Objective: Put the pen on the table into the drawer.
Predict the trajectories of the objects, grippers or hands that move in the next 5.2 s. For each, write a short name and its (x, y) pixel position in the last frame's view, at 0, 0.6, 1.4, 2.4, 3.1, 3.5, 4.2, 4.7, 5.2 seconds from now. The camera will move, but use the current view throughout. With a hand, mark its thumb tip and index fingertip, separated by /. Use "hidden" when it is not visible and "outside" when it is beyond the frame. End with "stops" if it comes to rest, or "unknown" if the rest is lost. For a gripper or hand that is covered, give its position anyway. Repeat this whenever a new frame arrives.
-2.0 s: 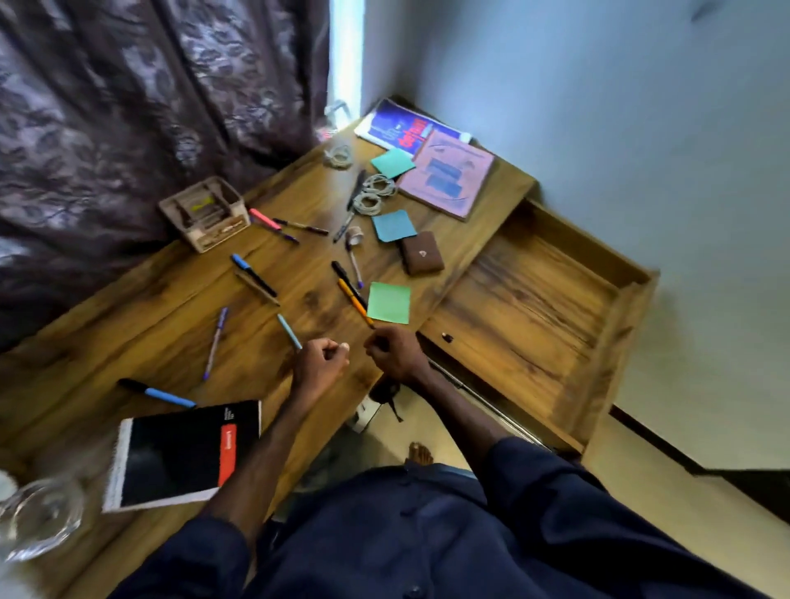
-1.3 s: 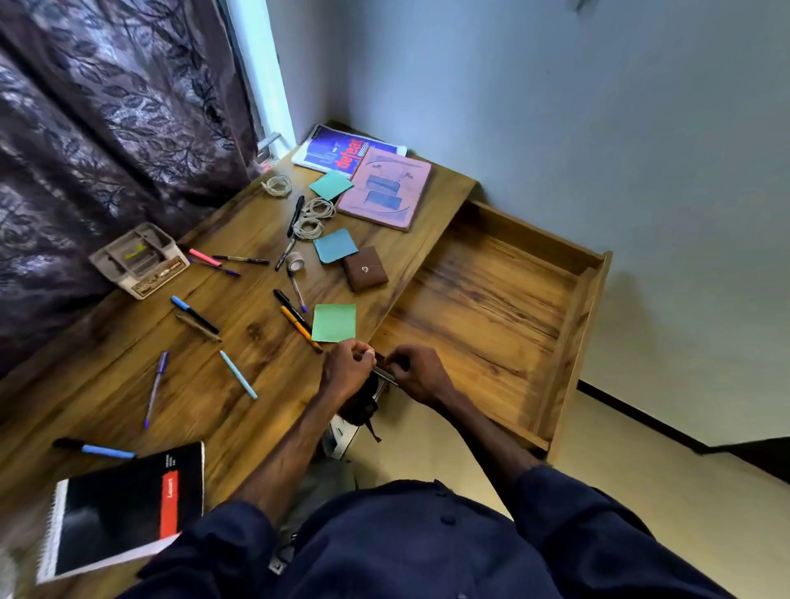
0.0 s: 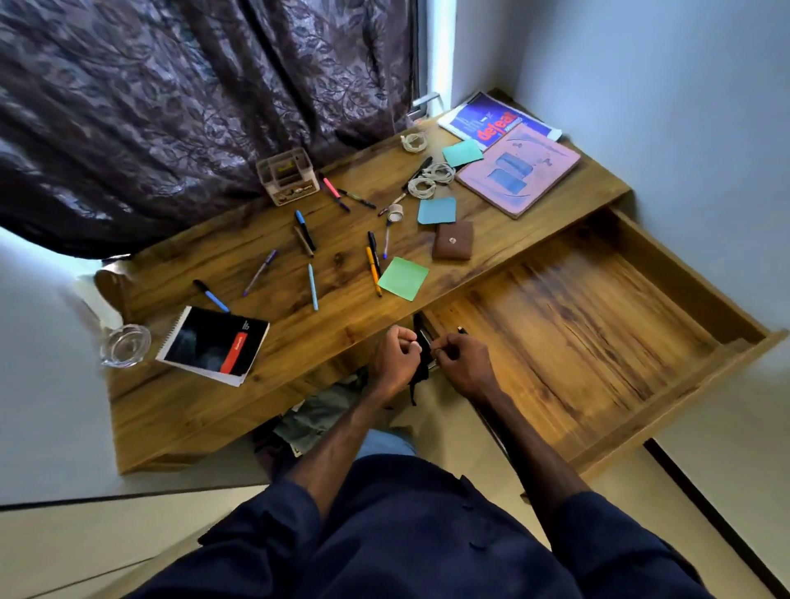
light blue pen: (312, 287) (312, 287) (313, 288) (421, 276) (489, 360) (481, 370) (480, 364) (483, 347) (483, 347)
orange pen: (373, 270) (373, 270) (370, 274) (456, 266) (516, 353) (501, 344) stops
left hand: (417, 345)/(414, 338) (343, 291)/(345, 300) (311, 277)/(302, 280) (422, 270)/(413, 275) (491, 361)/(479, 361) (492, 369)/(476, 372) (490, 364)/(466, 365) (485, 303)/(480, 306) (374, 258)/(373, 262)
right hand: (438, 352)/(432, 349) (374, 287)/(370, 286) (364, 265)/(373, 263) (449, 259)/(452, 256) (517, 345)/(515, 345) (507, 339)/(503, 339) (495, 340)/(496, 338) (491, 298)/(490, 291) (398, 264)/(399, 263)

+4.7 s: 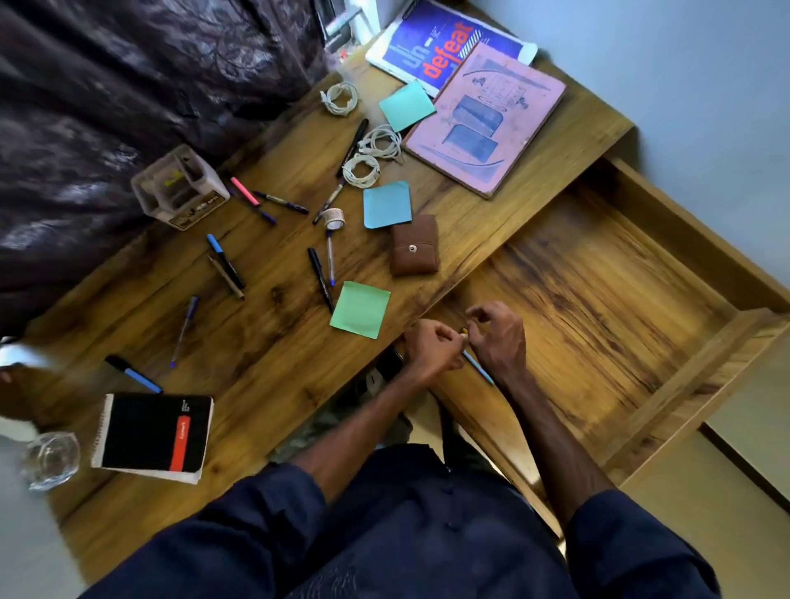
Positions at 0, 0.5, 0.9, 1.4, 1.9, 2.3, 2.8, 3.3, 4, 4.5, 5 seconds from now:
black pen: (321, 279) (321, 279) (322, 273) (317, 271) (390, 282) (448, 309) (534, 387) (536, 419) (536, 415) stops
clear ballpoint pen with blue cap: (330, 257) (330, 257) (330, 257) (307, 254) (327, 257) (376, 283) (525, 414) (514, 421) stops
left hand: (464, 338)/(459, 341) (315, 307)/(316, 313) (267, 310)/(270, 315) (274, 299)/(275, 300) (327, 246)/(311, 243) (373, 265)/(369, 275) (525, 413)/(517, 414) (513, 415)/(501, 415) (514, 412)/(502, 415) (516, 418)/(504, 417) (518, 416)/(498, 411)
right hand: (471, 326)/(468, 317) (349, 301)/(350, 297) (311, 289)/(320, 289) (304, 286)/(307, 287) (373, 290)/(379, 299) (435, 318)/(439, 320) (529, 397)/(534, 398) (538, 425)/(543, 421) (541, 420)/(543, 418) (545, 418)/(544, 411) (540, 415)/(544, 410)

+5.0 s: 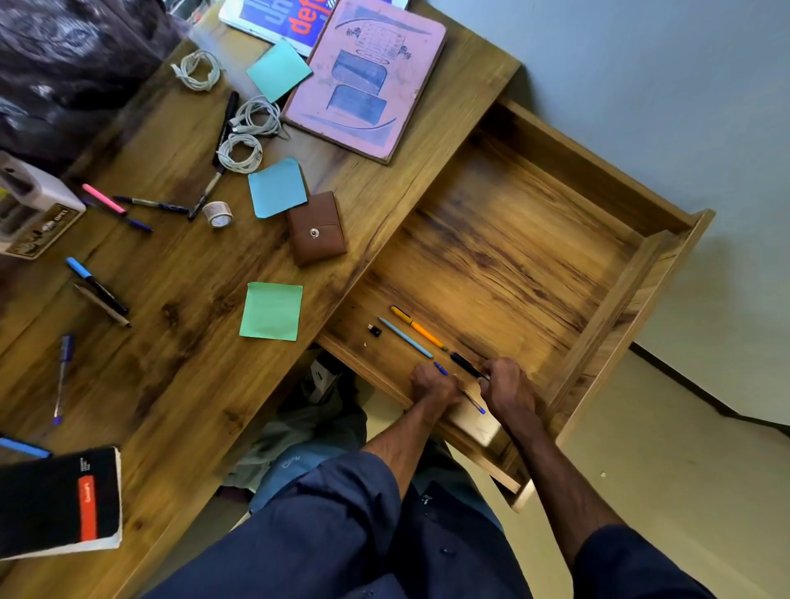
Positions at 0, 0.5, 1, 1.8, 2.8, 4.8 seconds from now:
black pen: (480, 375) hidden hidden hidden hidden (466, 363)
brown pencil: (102, 305) (102, 305) (102, 305) (101, 311) (214, 291) (422, 318)
black marker with blue cap: (97, 285) (97, 285) (97, 285) (97, 286) (240, 259) (440, 313)
left hand: (461, 383)/(443, 382) (386, 337)/(389, 340) (136, 322)/(139, 321) (95, 308)/(92, 316) (206, 284)/(205, 297) (428, 305)/(418, 312)
right hand: (481, 378)/(484, 372) (405, 313)/(401, 303) (197, 289)/(179, 284) (81, 281)/(83, 290) (236, 285)/(228, 275) (447, 319)/(442, 310)

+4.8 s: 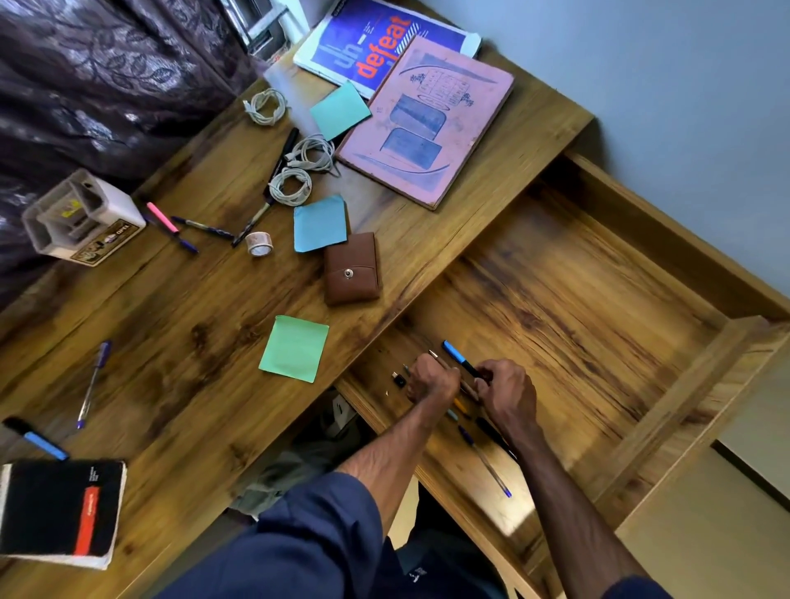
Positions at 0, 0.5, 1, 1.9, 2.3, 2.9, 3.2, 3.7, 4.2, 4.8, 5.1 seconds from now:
blue marker with black cap: (36, 438) (36, 438) (36, 438) (19, 443) (42, 389) (103, 385) (136, 364) (217, 323) (405, 354) (477, 420) (474, 424)
clear ballpoint pen with dark blue cap: (93, 384) (93, 384) (93, 384) (93, 384) (93, 384) (112, 388) (144, 352) (247, 316) (462, 354) (536, 455) (533, 453)
left hand: (460, 362)/(447, 369) (458, 369)/(444, 371) (288, 342)/(293, 360) (27, 445)/outside (45, 401)/(51, 407) (111, 394)/(97, 395) (146, 379)/(135, 377) (229, 330)/(226, 325) (418, 365)/(402, 357) (483, 430)/(471, 421) (483, 431)/(468, 420)
right hand: (479, 381)/(475, 369) (476, 371)/(479, 356) (318, 307)/(313, 300) (103, 384)/(119, 363) (112, 387)/(115, 392) (128, 375)/(137, 379) (126, 363)/(133, 368) (234, 317)/(240, 314) (454, 358)/(451, 349) (535, 459)/(531, 454) (532, 455)/(528, 451)

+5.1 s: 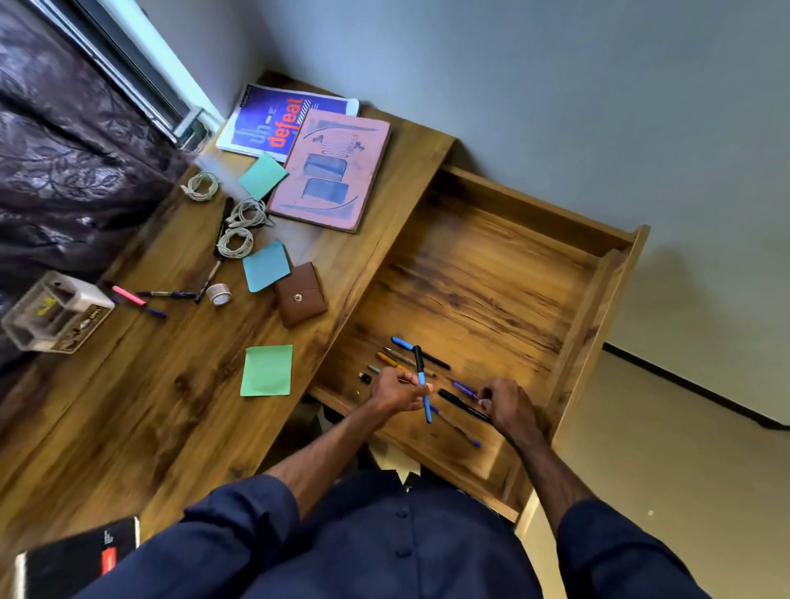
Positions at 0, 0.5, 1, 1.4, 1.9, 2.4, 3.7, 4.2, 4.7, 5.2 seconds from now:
blue marker with black cap: (423, 384) (421, 390) (450, 369) (486, 388) (484, 391) stops
pink marker with black cap: (125, 294) (125, 294) (125, 294) (125, 294) (125, 294) (125, 294) (125, 294) (125, 294) (127, 294) (136, 279)
left hand: (433, 389)/(421, 386) (426, 395)/(417, 392) (455, 379)/(445, 374) (417, 394)/(417, 391) (411, 395)/(409, 393) (395, 393)/(394, 391) (150, 378)/(148, 371) unknown
right hand: (482, 402)/(479, 400) (477, 400)/(474, 398) (449, 366)/(455, 361) (483, 385)/(483, 379) (482, 391)/(480, 384) (439, 357)/(441, 355) (158, 344)/(166, 340) unknown

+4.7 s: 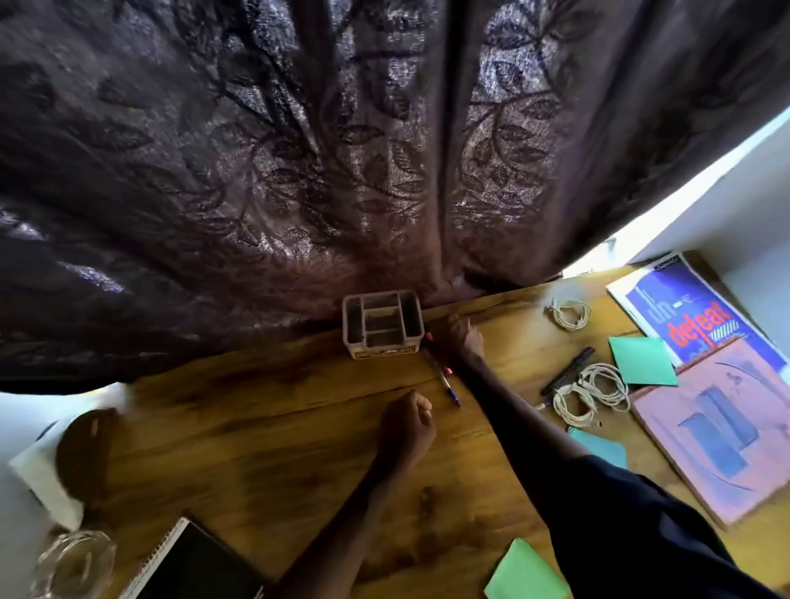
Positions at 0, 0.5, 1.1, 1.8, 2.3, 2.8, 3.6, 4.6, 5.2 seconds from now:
pink marker with black cap: (438, 353) (500, 391) outside outside outside outside outside stops
clear ballpoint pen with blue cap: (444, 379) (436, 373) (577, 560) outside outside outside outside outside outside
left hand: (425, 409)/(428, 406) (447, 386)/(427, 378) (593, 583)/(575, 597) outside outside outside outside outside outside
right hand: (426, 331)/(440, 330) (498, 387)/(498, 395) outside outside outside outside outside outside outside

